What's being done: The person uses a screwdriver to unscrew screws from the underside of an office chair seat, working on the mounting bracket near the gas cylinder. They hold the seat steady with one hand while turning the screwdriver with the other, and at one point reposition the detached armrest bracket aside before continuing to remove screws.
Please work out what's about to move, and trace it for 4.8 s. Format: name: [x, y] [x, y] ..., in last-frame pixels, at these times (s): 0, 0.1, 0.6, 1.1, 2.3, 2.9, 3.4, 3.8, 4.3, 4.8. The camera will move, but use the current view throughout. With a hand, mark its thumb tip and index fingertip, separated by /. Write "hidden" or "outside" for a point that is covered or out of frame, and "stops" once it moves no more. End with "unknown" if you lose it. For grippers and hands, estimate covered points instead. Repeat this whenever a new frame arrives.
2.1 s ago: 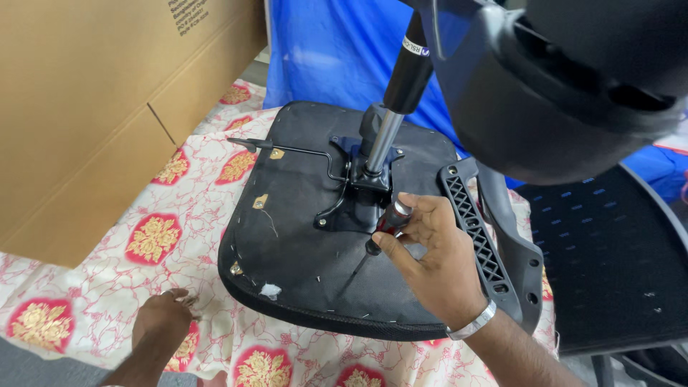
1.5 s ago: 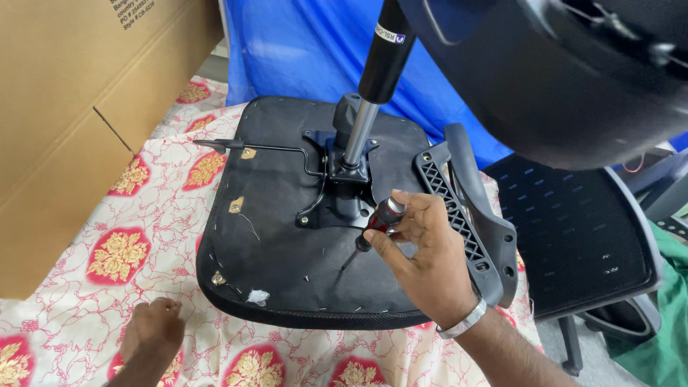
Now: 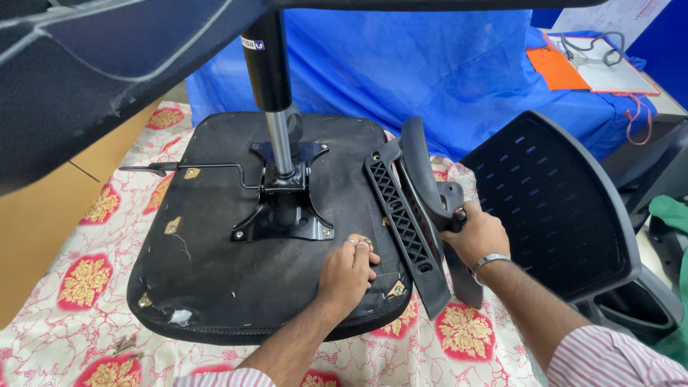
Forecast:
red and black screwdriver: [459, 220] [465, 222] [527, 229] [546, 276] [553, 261] [477, 224] [435, 193] [441, 192] [435, 181] [434, 168]
black loop armrest: [435, 199] [439, 200] [486, 208] [505, 214] [529, 188] stops
black loop armrest with lattice bracket: [406, 226] [406, 226] [406, 226] [406, 226] [472, 227] [466, 220] stops
small metal screw: [367, 242] [369, 244] [385, 240] hidden [388, 241] [381, 234] [387, 226] [393, 219] stops
left hand: [364, 241]/[374, 249] [365, 242]/[374, 250] [382, 239]/[389, 243] [388, 237]/[396, 241] [385, 240]/[393, 248] [381, 237]/[382, 237] [381, 230]/[383, 218] [392, 222]/[390, 213] stops
right hand: [439, 235]/[459, 216] [443, 232]/[464, 223] [507, 223]/[521, 221] [539, 239]/[553, 242] [516, 266]/[543, 261] [479, 199]/[482, 185] [425, 188]/[453, 156] [426, 199]/[464, 155] [420, 192]/[461, 140] [423, 171]/[461, 124]

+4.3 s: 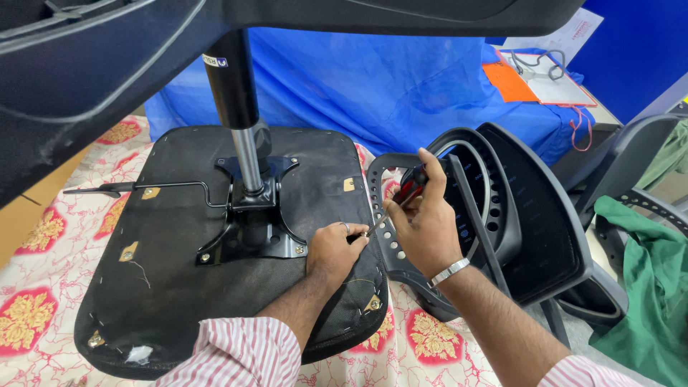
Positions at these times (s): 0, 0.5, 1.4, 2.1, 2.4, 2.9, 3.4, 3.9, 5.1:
red and black screwdriver: [403, 193] [402, 180] [379, 181] stops
left hand: [366, 238]/[364, 227] [365, 236]/[360, 228] [365, 235]/[362, 226] [363, 235]/[361, 226] [362, 237]/[361, 228] [362, 234]/[360, 226] [362, 233]/[361, 225] [362, 233]/[360, 226] [380, 210]/[371, 210]
right hand: [389, 204]/[426, 153] [391, 183]/[425, 137] [376, 171]/[388, 144] [378, 173]/[390, 152] [378, 175]/[395, 157] [381, 179]/[396, 158] [377, 177]/[394, 163] [372, 174]/[396, 163] [382, 176]/[390, 159]

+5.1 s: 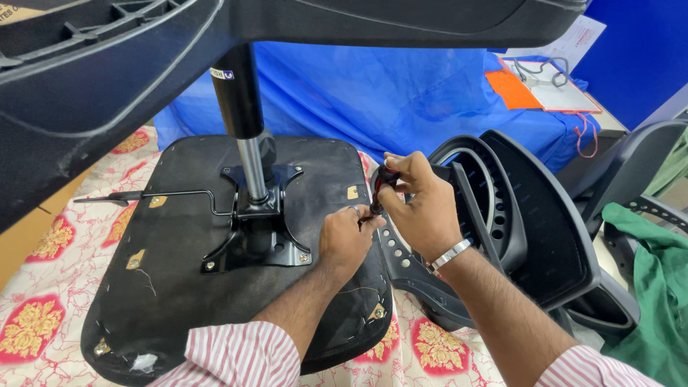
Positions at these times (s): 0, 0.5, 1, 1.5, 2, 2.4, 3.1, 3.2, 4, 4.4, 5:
left hand: [382, 218]/[374, 218] [381, 220]/[370, 217] [376, 218]/[373, 218] [377, 222]/[372, 219] [379, 228]/[372, 224] [372, 228]/[375, 228] [366, 252]/[364, 235] stops
right hand: [384, 185]/[392, 168] [381, 178]/[388, 162] [375, 184]/[384, 166] [378, 186]/[384, 165] [371, 186]/[390, 171] [372, 187]/[381, 170] [382, 189]/[392, 170] [380, 189]/[395, 174] [379, 190]/[392, 174] [382, 191]/[396, 177] [370, 192]/[396, 182]

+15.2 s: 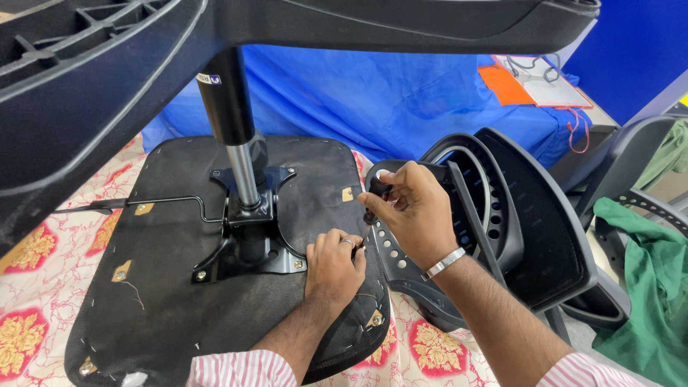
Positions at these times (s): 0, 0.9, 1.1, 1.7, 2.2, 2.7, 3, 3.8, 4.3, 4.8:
left hand: [361, 251]/[359, 242] [362, 251]/[359, 242] [362, 251]/[359, 241] [362, 251]/[359, 241] [362, 252]/[359, 242] [378, 239]/[366, 232] [375, 230]/[368, 228] [368, 234]/[373, 229] [374, 233]/[370, 230] [375, 234]/[365, 231]
right hand: [365, 200]/[392, 188] [366, 194]/[392, 183] [371, 193]/[390, 181] [374, 195]/[382, 176] [372, 194]/[391, 183] [373, 193]/[390, 183] [375, 193]/[387, 178] [369, 200]/[379, 180] [377, 194]/[386, 175] [378, 194]/[384, 177]

